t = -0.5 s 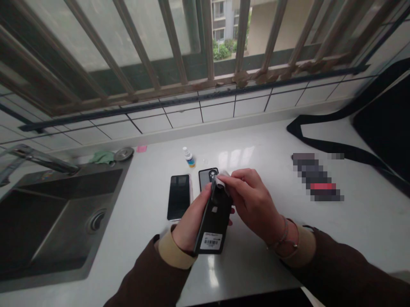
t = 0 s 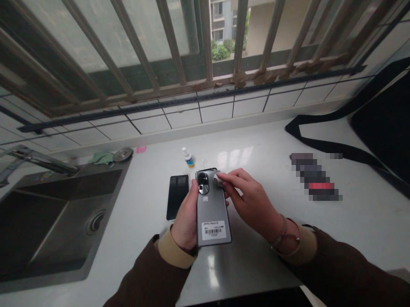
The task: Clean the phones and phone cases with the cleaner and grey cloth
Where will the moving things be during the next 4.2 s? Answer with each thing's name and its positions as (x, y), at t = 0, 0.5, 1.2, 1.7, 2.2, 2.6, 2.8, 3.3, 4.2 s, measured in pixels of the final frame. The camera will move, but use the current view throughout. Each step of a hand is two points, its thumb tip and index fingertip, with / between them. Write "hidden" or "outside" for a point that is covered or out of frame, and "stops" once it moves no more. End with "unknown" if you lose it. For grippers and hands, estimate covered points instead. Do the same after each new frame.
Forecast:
grey phone with barcode sticker: (212, 208) (203, 204) (200, 203) (213, 222) (223, 208) (226, 216) (217, 217) (212, 210) (215, 208)
grey cleaning cloth: (217, 179) (210, 191) (230, 180) (227, 174) (230, 170) (227, 181) (212, 181) (207, 183) (220, 174)
left hand: (196, 180)/(218, 183) (189, 179)/(210, 178) (185, 177)/(210, 181) (206, 186)/(235, 204) (208, 184)/(210, 175) (233, 208)/(215, 177) (208, 188)/(218, 180) (202, 185)/(216, 176) (207, 184)/(225, 184)
right hand: (226, 184)/(216, 177) (217, 195)/(207, 190) (235, 177)/(228, 178) (227, 176)/(221, 181) (229, 171)/(225, 175) (226, 183)/(221, 178) (221, 192)/(208, 182) (210, 210)/(202, 185) (227, 181)/(219, 170)

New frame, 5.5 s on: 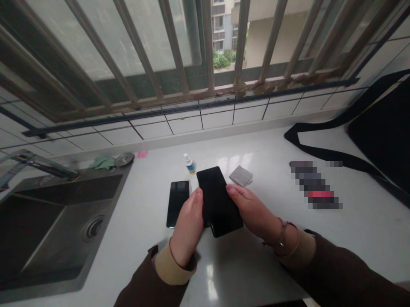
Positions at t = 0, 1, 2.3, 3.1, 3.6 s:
grey phone with barcode sticker: (218, 201) (221, 200) (213, 197) (205, 192) (206, 190)
black phone case: hidden hidden (213, 200) (204, 195) (206, 193)
left hand: (203, 189)/(213, 188) (211, 202)/(214, 196) (208, 188)/(211, 190) (198, 184)/(203, 188) (199, 184)/(202, 191)
right hand: (225, 185)/(218, 196) (230, 188)/(229, 186) (223, 186)/(222, 189) (211, 214)/(221, 227) (211, 206)/(213, 214)

